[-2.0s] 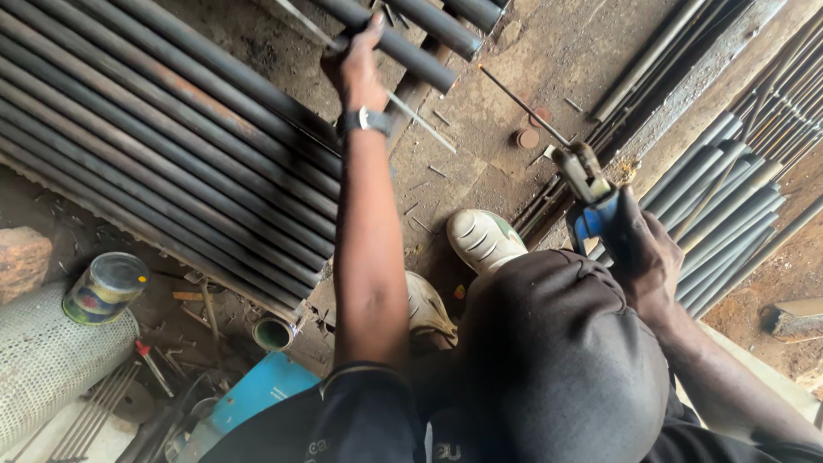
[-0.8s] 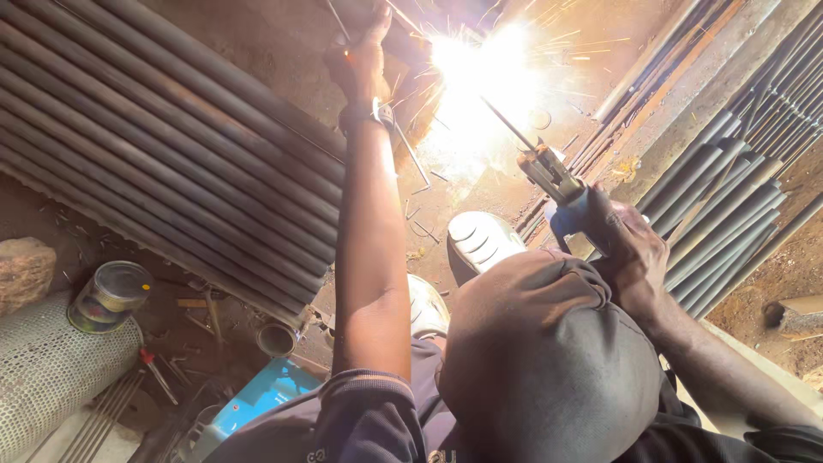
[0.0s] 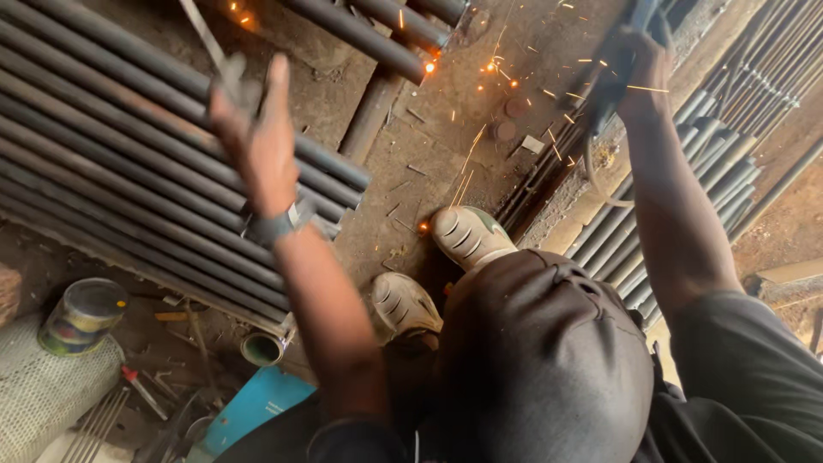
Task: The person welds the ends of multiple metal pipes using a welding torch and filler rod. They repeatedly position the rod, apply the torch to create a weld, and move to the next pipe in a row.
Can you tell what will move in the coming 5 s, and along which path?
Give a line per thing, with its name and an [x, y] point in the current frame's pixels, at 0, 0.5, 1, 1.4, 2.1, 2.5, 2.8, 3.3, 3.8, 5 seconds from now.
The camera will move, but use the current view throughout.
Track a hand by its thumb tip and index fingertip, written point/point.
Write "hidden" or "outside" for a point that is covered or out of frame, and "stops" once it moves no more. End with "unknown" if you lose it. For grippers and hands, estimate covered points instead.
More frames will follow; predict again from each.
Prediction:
blue electrode holder (welding torch): [622, 58] [592, 49] [592, 49] [592, 49] [592, 49] [592, 49] [592, 49] [583, 50] [624, 161] [544, 234]
thin metal filler rod: [234, 85] [244, 129] [287, 104] [278, 130] [388, 221] [388, 206] [392, 207] [391, 208] [394, 210] [405, 205]
dark steel pipe: [199, 87] [212, 77] [295, 78] [288, 103] [289, 122] stops
small round metal cap: hidden hidden [501, 120] [438, 162] [383, 139] [384, 135] [381, 133] [385, 139] stops
left hand: [280, 64]/[238, 62] [301, 125]/[246, 126] [325, 95]/[275, 85] [305, 118]/[275, 118] [393, 226]/[389, 219] [392, 205]/[389, 201] [396, 206]/[397, 205] [394, 205]/[394, 204] [398, 207]/[398, 206] [407, 205]/[408, 204]
right hand: [628, 37]/[634, 12] [527, 100]/[511, 88] [508, 111]/[513, 117] [449, 153]/[452, 141] [389, 140]/[394, 115] [389, 139]/[394, 119] [386, 135]/[389, 116] [597, 39]/[612, 30] [617, 191]/[619, 129] [545, 266]/[556, 200]

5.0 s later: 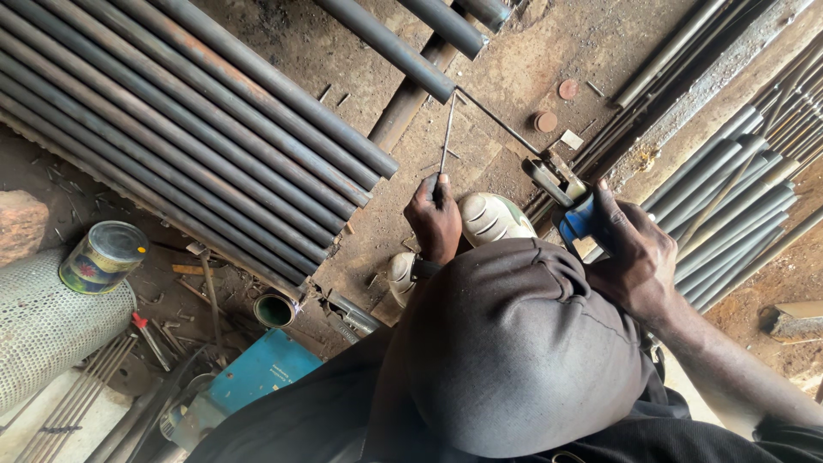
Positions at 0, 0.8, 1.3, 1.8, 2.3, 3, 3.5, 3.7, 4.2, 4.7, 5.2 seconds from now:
blue electrode holder (welding torch): [585, 216] [596, 212] [605, 210] [596, 207] [575, 197] [581, 191] [634, 187] [701, 107] [658, 57] [626, 68] [626, 68]
thin metal filler rod: [441, 177] [444, 172] [360, 93] [358, 72] [364, 73] [369, 64] [364, 81] [313, 94] [257, 138] [291, 122] [281, 138]
dark steel pipe: [386, 45] [386, 45] [386, 45] [369, 28] [376, 23] [384, 14] [380, 20] [358, 32] stops
dark steel pipe: [273, 81] [273, 81] [273, 81] [273, 81] [273, 81] [273, 81] [273, 81] [273, 81] [236, 61] [258, 101] [221, 141]
small round metal cap: hidden hidden hidden hidden hidden hidden hidden hidden [545, 98] [540, 97] [460, 163]
left hand: [443, 177]/[444, 177] [449, 172]/[447, 177] [371, 59]/[369, 70] [378, 16]/[366, 26] [376, 2]/[370, 15] outside/[362, 15] outside/[345, 18] [321, 26]/[302, 35] [302, 134]/[260, 124] [323, 105]/[300, 121] [301, 110]/[270, 106]
right hand: [578, 253]/[602, 183] [569, 253]/[613, 181] [576, 248]/[636, 180] [591, 229]/[618, 178] [579, 233]/[589, 178] [573, 238]/[596, 168] [587, 213]/[659, 152] [669, 116]/[715, 76] [622, 62]/[630, 52] [533, 96]/[542, 94] [470, 160]/[465, 153]

